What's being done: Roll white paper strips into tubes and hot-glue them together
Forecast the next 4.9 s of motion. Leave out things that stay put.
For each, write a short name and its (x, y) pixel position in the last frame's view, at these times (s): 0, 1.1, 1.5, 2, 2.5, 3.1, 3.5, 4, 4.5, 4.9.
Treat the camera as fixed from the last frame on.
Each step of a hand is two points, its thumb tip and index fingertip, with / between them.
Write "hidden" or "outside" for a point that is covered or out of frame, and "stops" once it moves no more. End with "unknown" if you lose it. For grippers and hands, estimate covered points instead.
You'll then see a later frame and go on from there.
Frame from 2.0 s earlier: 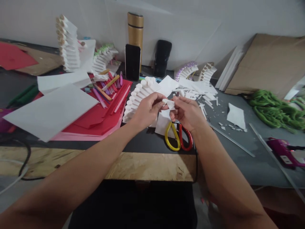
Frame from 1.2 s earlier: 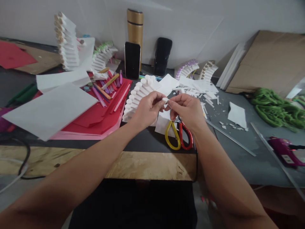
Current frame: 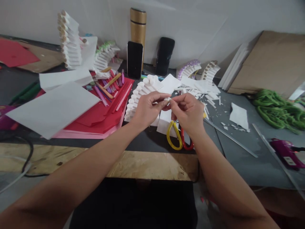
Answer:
left hand: (170, 102)/(171, 99) (170, 106)/(166, 107) (168, 106)/(173, 101) (167, 105)/(175, 101) (167, 104)/(174, 99) (171, 103)/(175, 99) (171, 103)/(177, 99) (170, 104)/(175, 99) (173, 104)/(174, 102) (172, 104)/(172, 102)
right hand: (170, 101)/(173, 104) (170, 104)/(170, 106) (171, 103)/(172, 104) (172, 102)/(173, 104) (169, 102)/(173, 103) (170, 102)/(173, 103) (170, 102)/(174, 104) (171, 102)/(173, 104) (172, 100)/(176, 105) (193, 88)/(193, 101)

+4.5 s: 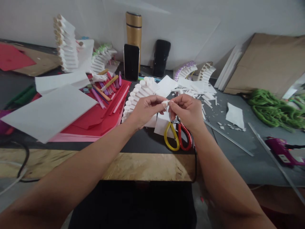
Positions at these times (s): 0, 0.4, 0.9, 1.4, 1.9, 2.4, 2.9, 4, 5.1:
yellow hot glue gun: (200, 116) (200, 116) (191, 111) (206, 108) (212, 103) (195, 112) (194, 112) (194, 113) (200, 109)
left hand: (169, 105)/(170, 103) (168, 106)/(168, 103) (166, 106)/(166, 103) (167, 106)/(167, 103) (166, 104)/(164, 103) (165, 105)/(164, 103) (167, 105)/(165, 103) (166, 105)/(165, 103) (165, 102)/(164, 101)
right hand: (168, 102)/(172, 106) (189, 89)/(189, 102) (187, 115)/(196, 123) (197, 118)/(200, 116) (198, 112)/(199, 108) (186, 116)/(186, 125) (184, 116)/(186, 124) (184, 118)/(187, 125) (190, 113)/(188, 123)

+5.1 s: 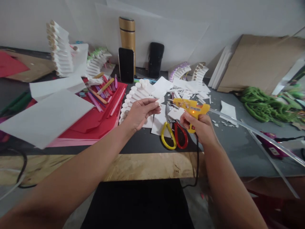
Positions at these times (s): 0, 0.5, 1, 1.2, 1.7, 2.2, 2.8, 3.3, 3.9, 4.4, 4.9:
yellow hot glue gun: (193, 109) (193, 107) (214, 108) (212, 110) (196, 114) stops
right hand: (184, 112)/(183, 123) (186, 107)/(181, 112) (208, 104)/(204, 107) (210, 104)/(203, 108) (203, 107)/(193, 113) unknown

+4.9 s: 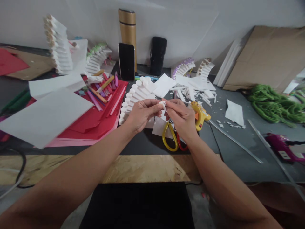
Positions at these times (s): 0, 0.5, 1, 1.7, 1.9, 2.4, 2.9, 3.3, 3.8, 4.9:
small white paper roll: (163, 104) (163, 105) (164, 106) (163, 106) (162, 106) (163, 108) (165, 110) (164, 111) (164, 112) (166, 107)
left hand: (164, 105)/(163, 104) (166, 105)/(163, 106) (167, 108)/(162, 110) (164, 103)/(162, 108) (163, 102)/(162, 108) (167, 105)/(163, 111) (165, 110)/(166, 110) (165, 111)/(166, 111) (163, 111)/(166, 111) (168, 109)/(172, 104)
right hand: (168, 110)/(161, 101) (169, 110)/(160, 102) (170, 112)/(161, 111) (171, 108)/(165, 101) (170, 110)/(163, 103) (170, 111)/(162, 109) (169, 108)/(165, 107) (167, 110)/(164, 107) (166, 110)/(163, 108) (170, 105)/(173, 104)

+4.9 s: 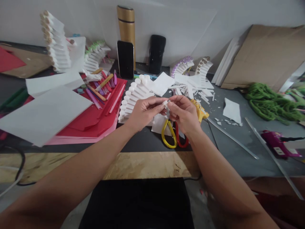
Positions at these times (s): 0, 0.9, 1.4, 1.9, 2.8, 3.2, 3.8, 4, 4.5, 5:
small white paper roll: (165, 104) (165, 107) (165, 110) (165, 110) (163, 103) (160, 102) (157, 101) (159, 102) (161, 103) (162, 101)
scissors with yellow and red handles: (174, 129) (174, 129) (174, 129) (174, 129) (174, 129) (174, 129) (174, 129) (174, 129) (174, 124) (184, 121)
left hand: (167, 107)/(171, 101) (168, 110)/(170, 102) (168, 112)/(163, 108) (166, 110)/(165, 107) (164, 108)/(164, 99) (161, 106)/(161, 97) (159, 104)/(160, 97) (161, 105)/(163, 100) (159, 103)/(160, 100) (159, 104)/(160, 100)
right hand: (169, 102)/(172, 101) (172, 101)/(173, 103) (167, 106)/(167, 108) (170, 104)/(169, 106) (173, 102)/(168, 102) (169, 110)/(159, 100) (172, 107)/(164, 100) (175, 111)/(175, 111) (176, 129)/(176, 123) (171, 129)/(178, 117)

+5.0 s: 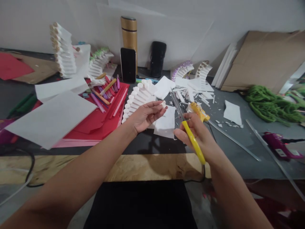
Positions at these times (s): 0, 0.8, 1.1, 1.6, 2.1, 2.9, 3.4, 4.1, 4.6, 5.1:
scissors with yellow and red handles: (186, 125) (177, 127) (177, 127) (184, 124) (185, 124) (177, 126) (177, 127) (176, 127) (174, 130) (167, 128)
left hand: (161, 108)/(162, 103) (165, 110)/(162, 108) (165, 110)/(162, 108) (164, 109)/(165, 107) (162, 107)/(165, 104) (164, 110)/(163, 106) (166, 110)/(162, 107) (165, 110)/(161, 107) (164, 107)/(164, 104) (166, 111)/(167, 107)
right hand: (173, 131)/(180, 120) (165, 132)/(175, 121) (166, 130)/(174, 121) (172, 122)/(177, 124) (172, 128)/(178, 120) (166, 132)/(176, 121) (166, 132)/(175, 123) (166, 129)/(174, 124) (170, 125)/(175, 126) (169, 104)/(168, 107)

